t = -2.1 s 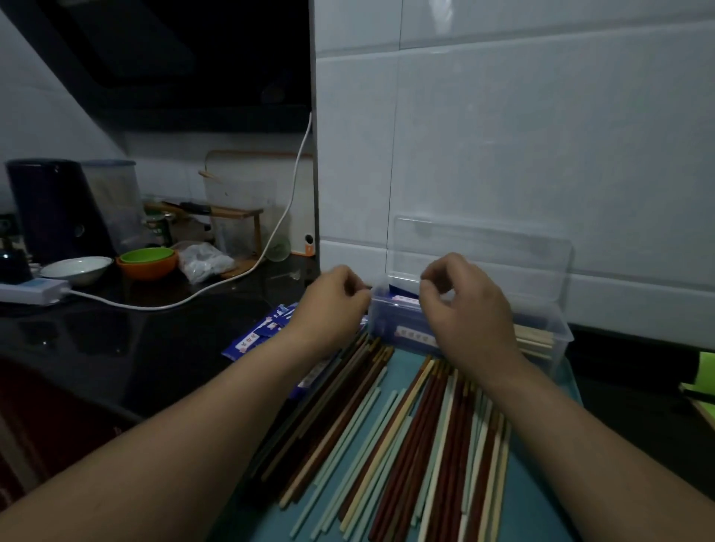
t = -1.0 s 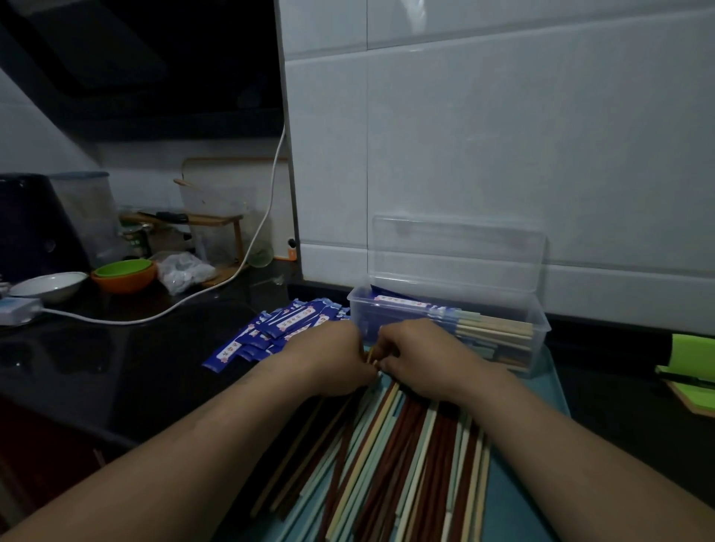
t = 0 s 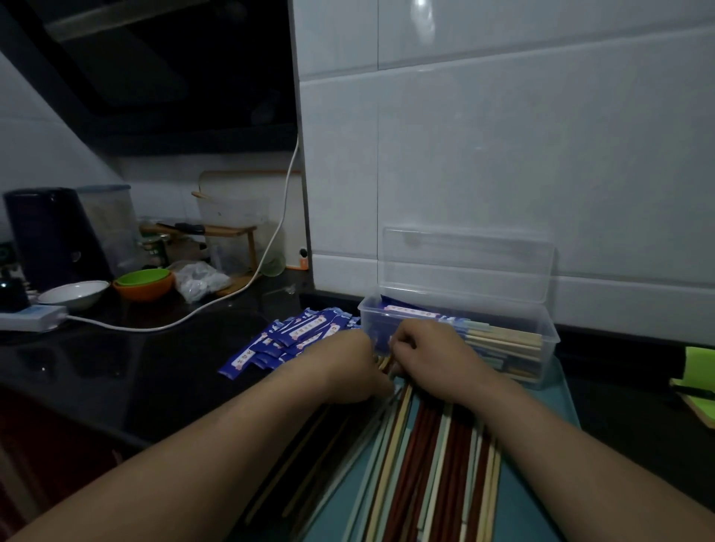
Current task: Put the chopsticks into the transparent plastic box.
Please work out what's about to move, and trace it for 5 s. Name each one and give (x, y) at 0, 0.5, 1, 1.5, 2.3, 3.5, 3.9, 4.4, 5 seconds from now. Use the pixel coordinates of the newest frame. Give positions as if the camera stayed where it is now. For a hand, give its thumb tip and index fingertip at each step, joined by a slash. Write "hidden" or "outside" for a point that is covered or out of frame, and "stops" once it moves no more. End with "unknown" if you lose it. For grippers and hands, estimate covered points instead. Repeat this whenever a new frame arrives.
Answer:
pair of dark red gold-tipped chopsticks: (341, 425) (388, 340) (415, 308) (438, 300) (437, 300) (503, 268) (502, 269) (420, 301) (403, 317)
blue paper chopstick sleeve: hidden hidden hidden hidden (332, 294) (384, 334) (387, 334) (390, 326) (392, 326)
left hand: (389, 385)/(373, 379) (399, 321)/(402, 346) (397, 321)/(402, 341) (331, 316)/(324, 313) (337, 287)/(347, 309) (402, 337)/(401, 329) (405, 337)/(405, 332) (407, 330)/(405, 319) (409, 331)/(406, 324)
right hand: (399, 343)/(395, 357) (412, 287)/(400, 310) (424, 274)/(411, 300) (406, 293)/(406, 319) (404, 296)/(404, 323) (488, 251)/(464, 285) (486, 253)/(465, 283) (438, 262)/(411, 290) (457, 259)/(448, 245)

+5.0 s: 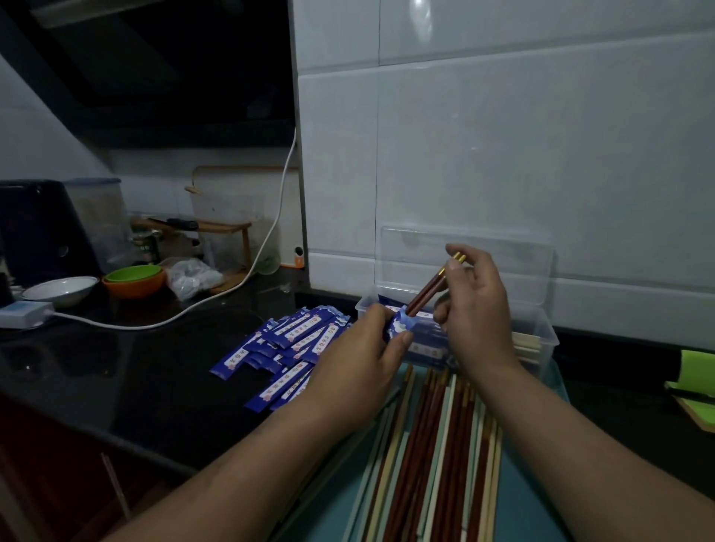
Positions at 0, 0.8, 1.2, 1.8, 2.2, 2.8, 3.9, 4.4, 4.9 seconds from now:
pair of dark red gold-tipped chopsticks: (402, 317) (396, 287) (428, 288) hidden hidden hidden hidden hidden hidden
blue paper chopstick sleeve: (394, 329) (387, 295) (411, 286) (412, 295) (413, 301) stops
pair of light bamboo chopsticks: hidden hidden hidden hidden hidden (316, 439) (311, 440) (308, 417) (327, 394)
left hand: (408, 332)/(405, 325) (398, 300)/(399, 286) (414, 295)/(425, 285) (422, 304)/(417, 312) (427, 313)/(419, 333) (331, 346)/(328, 341) (357, 379)/(338, 383) (349, 360)/(337, 369) (369, 404)/(353, 401)
right hand: (458, 260)/(449, 246) (449, 284)/(430, 289) (421, 300)/(412, 314) (438, 291)/(423, 299) (440, 293)/(424, 298) (387, 349)/(388, 358) (367, 392)/(366, 382) (367, 400)/(364, 392) (373, 387)/(368, 385)

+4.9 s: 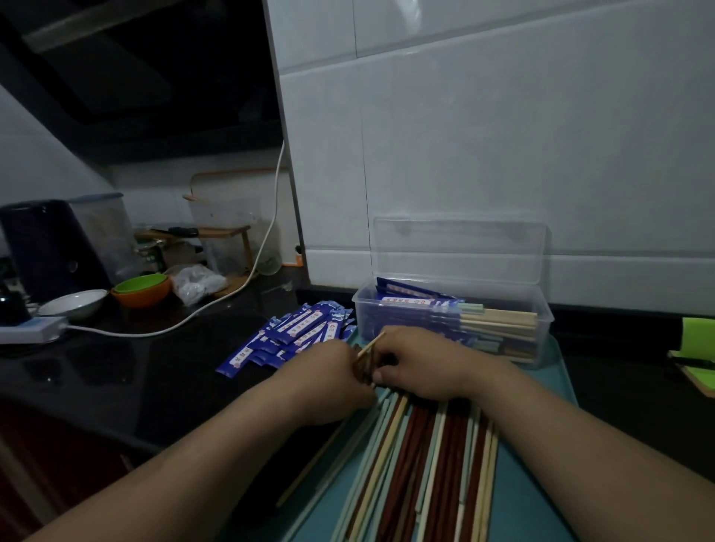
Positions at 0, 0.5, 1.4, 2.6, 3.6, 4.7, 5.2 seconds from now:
pair of light bamboo chopsticks: (330, 386) (319, 392) (392, 309) (444, 279) (438, 287) (453, 280) (463, 274)
blue paper chopstick sleeve: hidden hidden hidden (321, 331) (348, 296) (373, 325) (366, 334)
left hand: (369, 392)/(353, 390) (364, 347)/(345, 365) (365, 295)/(375, 294) (324, 332)/(311, 331) (348, 307)/(365, 316) (376, 331)/(380, 327) (382, 336)/(379, 326)
right hand: (373, 375)/(368, 374) (379, 318)/(358, 305) (374, 285)/(358, 299) (381, 295)/(403, 327) (381, 305)/(398, 338) (397, 284)/(398, 324) (406, 275)/(405, 316)

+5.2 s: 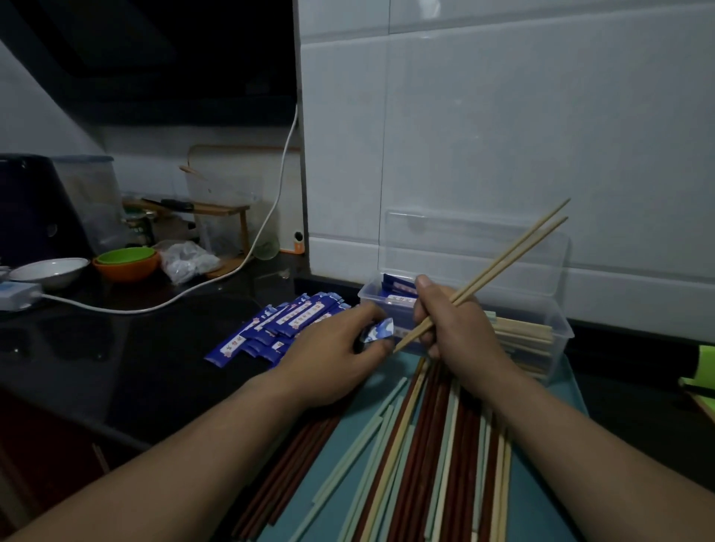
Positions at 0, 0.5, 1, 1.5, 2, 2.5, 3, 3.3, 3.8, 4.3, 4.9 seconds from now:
pair of light bamboo chopsticks: (483, 279) (525, 271) (515, 278) (476, 293) (426, 307) (381, 309) (376, 310) (348, 293) (436, 287) (444, 309) (436, 306)
blue paper chopstick sleeve: (373, 333) (369, 328) (371, 326) (374, 326) (375, 321) (369, 319) (369, 318) (344, 298) (384, 279) (389, 290) (428, 307)
left hand: (391, 337)/(387, 326) (383, 331)/(388, 313) (390, 331)/(384, 322) (394, 334)/(391, 318) (382, 332)/(385, 321) (375, 320)/(372, 320) (374, 317)/(372, 311) (349, 304)/(350, 291) (409, 289)/(441, 260) (440, 294)/(444, 295) (412, 289)/(410, 300)
right hand: (423, 275)/(418, 319) (456, 255)/(434, 296) (430, 264)/(422, 303) (399, 278)/(393, 310) (392, 286)/(379, 317) (476, 250)/(449, 263) (423, 269)/(412, 279) (397, 286)/(390, 306) (385, 349)/(390, 361) (394, 337)/(372, 320) (382, 350)/(382, 357)

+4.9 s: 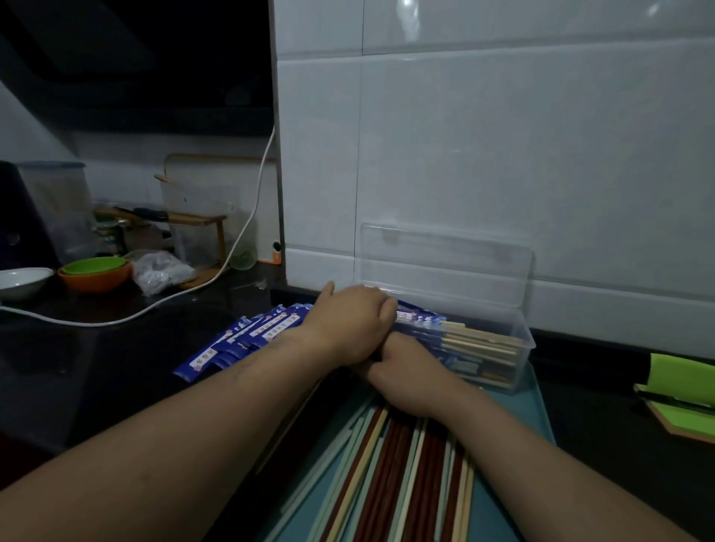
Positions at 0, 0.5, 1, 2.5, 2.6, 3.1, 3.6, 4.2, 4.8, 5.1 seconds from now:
pair of mint green chopsticks: (320, 463) (320, 463) (320, 463) (285, 410) (285, 417) (295, 424) (305, 400) (329, 365) (347, 346) (363, 333)
left hand: (385, 300)/(383, 311) (351, 313)/(352, 305) (333, 331)/(339, 323) (347, 391)/(338, 398) (345, 415)/(328, 416) (356, 428)/(335, 423) (369, 335)/(373, 354) (365, 329)/(372, 357) (349, 317)/(363, 341) (290, 314)/(285, 317)
right hand: (354, 362)/(354, 369) (362, 343)/(359, 352) (365, 347)/(349, 343) (368, 352)/(359, 360) (367, 352)/(358, 360) (368, 350)/(357, 360) (366, 307)/(359, 344) (383, 290)/(371, 305) (363, 308)/(358, 328) (371, 305)/(367, 325)

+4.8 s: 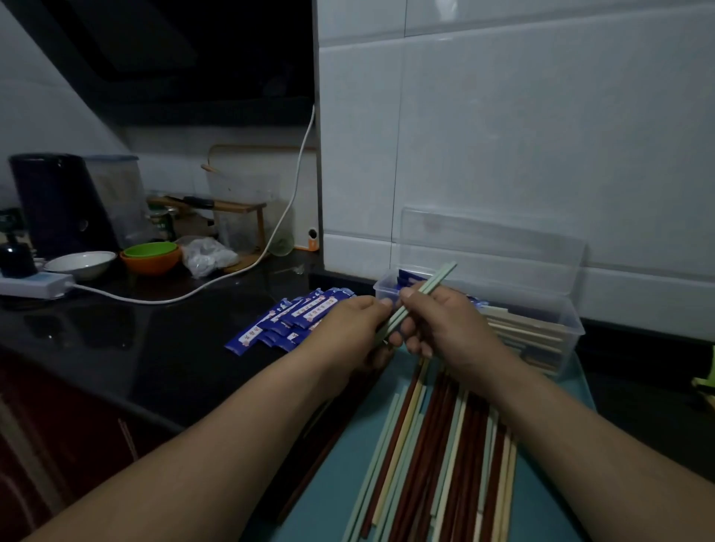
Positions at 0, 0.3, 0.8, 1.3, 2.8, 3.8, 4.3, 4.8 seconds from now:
pair of mint green chopsticks: (391, 324) (405, 313) (409, 317) (410, 316) (420, 303) (475, 277) (437, 288) (409, 303)
blue paper chopstick sleeve: hidden hidden (341, 316) (351, 295) (406, 300) (393, 317) (404, 312) (404, 309)
left hand: (390, 298)/(404, 321) (331, 295)/(326, 298) (349, 335)/(334, 334) (335, 308)/(338, 310) (420, 308)/(412, 296) (403, 317)/(397, 328) (421, 317)/(417, 311) (401, 315)/(401, 311)
right hand: (404, 290)/(398, 310) (411, 287)/(407, 307) (410, 290)/(406, 313) (412, 289)/(407, 313) (419, 285)/(418, 312) (497, 252)/(474, 268) (454, 256)/(432, 282) (422, 281)/(404, 304)

